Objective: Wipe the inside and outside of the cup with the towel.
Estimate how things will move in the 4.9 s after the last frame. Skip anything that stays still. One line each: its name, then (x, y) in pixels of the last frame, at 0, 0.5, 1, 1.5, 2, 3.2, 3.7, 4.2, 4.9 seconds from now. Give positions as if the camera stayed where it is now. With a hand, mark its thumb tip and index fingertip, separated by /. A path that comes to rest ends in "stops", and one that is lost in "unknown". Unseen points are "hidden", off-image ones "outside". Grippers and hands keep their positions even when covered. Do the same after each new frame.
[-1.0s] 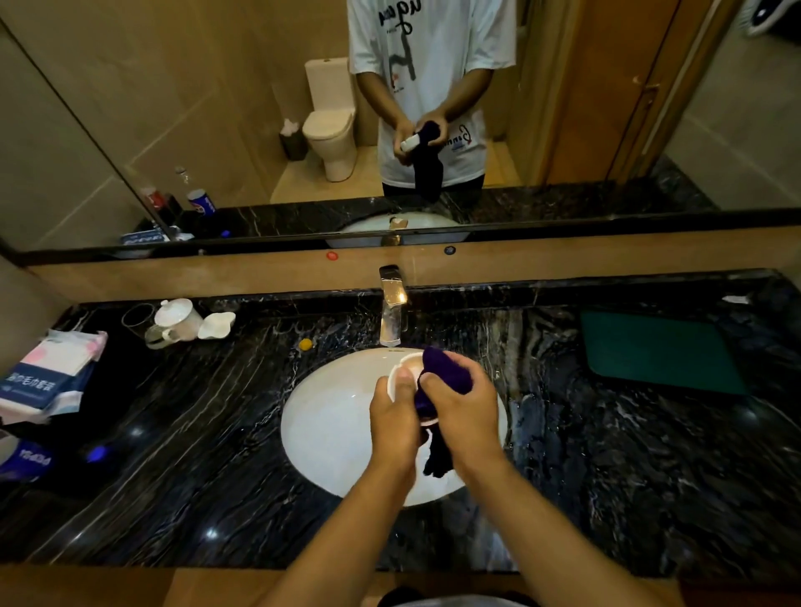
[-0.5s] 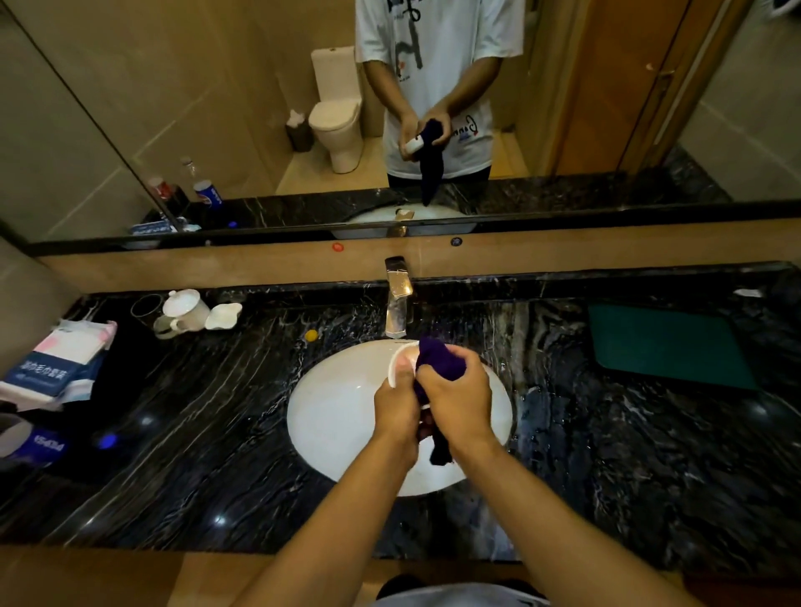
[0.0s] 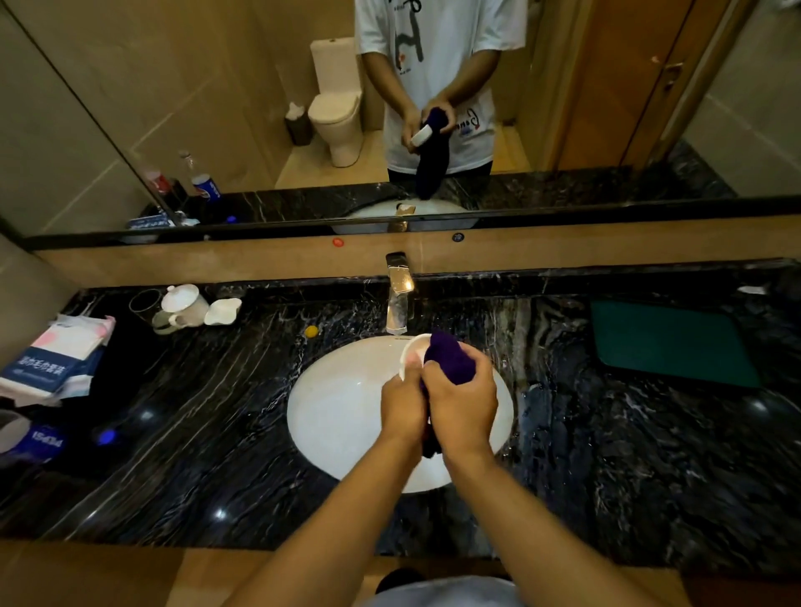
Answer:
small white ceramic cup: (418, 358) (439, 361) (454, 364) (458, 372) (424, 332) (422, 360) (428, 375) (437, 411) (506, 446)
dark purple towel: (447, 363) (468, 356) (474, 352) (479, 362) (453, 356) (442, 357) (433, 391) (449, 390) (516, 422)
left hand: (413, 356)/(440, 370) (432, 343)/(456, 352) (447, 330)/(456, 360) (448, 345)/(446, 369) (412, 333)/(429, 334) (419, 361)/(434, 332) (424, 359)/(446, 356) (436, 376)/(459, 384) (517, 360)/(533, 420)
right hand: (425, 366)/(448, 345) (454, 352)/(472, 340) (463, 348)/(467, 332) (466, 359)/(471, 342) (450, 347)/(459, 343) (439, 355)/(441, 347) (431, 400)/(430, 406) (450, 403)/(449, 382) (512, 407)/(537, 398)

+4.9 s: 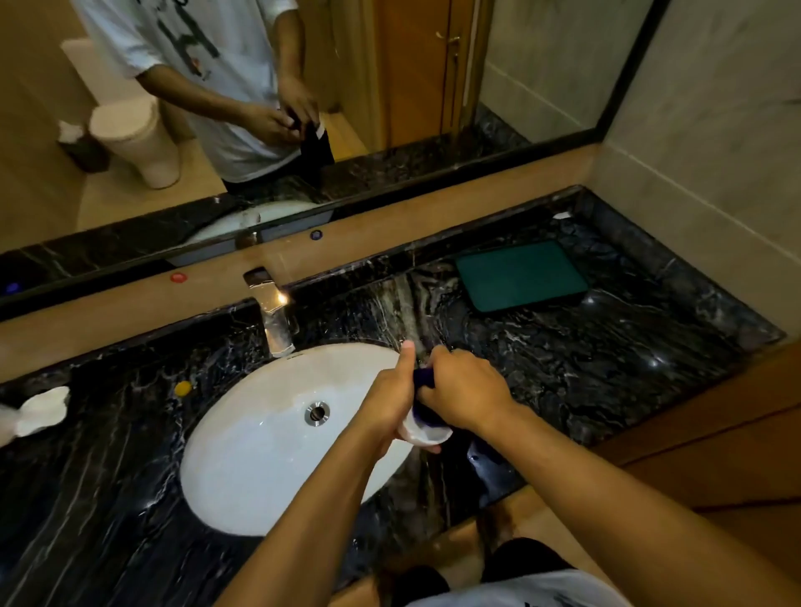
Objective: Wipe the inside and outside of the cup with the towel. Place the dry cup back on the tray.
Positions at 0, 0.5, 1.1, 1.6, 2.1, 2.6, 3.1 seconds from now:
small white ceramic cup: (424, 424) (481, 299) (488, 265) (483, 270) (512, 258) (497, 271) (489, 277)
dark purple towel: (427, 395) (501, 361) (543, 222) (535, 260) (550, 257) stops
left hand: (408, 340)/(440, 389) (474, 273)/(491, 306) (487, 265)/(480, 250) (485, 266)/(477, 258) (509, 254)/(511, 249) (476, 277)/(474, 276) (465, 283)/(469, 283)
right hand: (418, 385)/(437, 368) (474, 316)/(486, 326) (554, 203)/(549, 196) (540, 244)/(544, 234) (527, 255)/(519, 255) (515, 263)/(514, 262) (506, 268)/(502, 269)

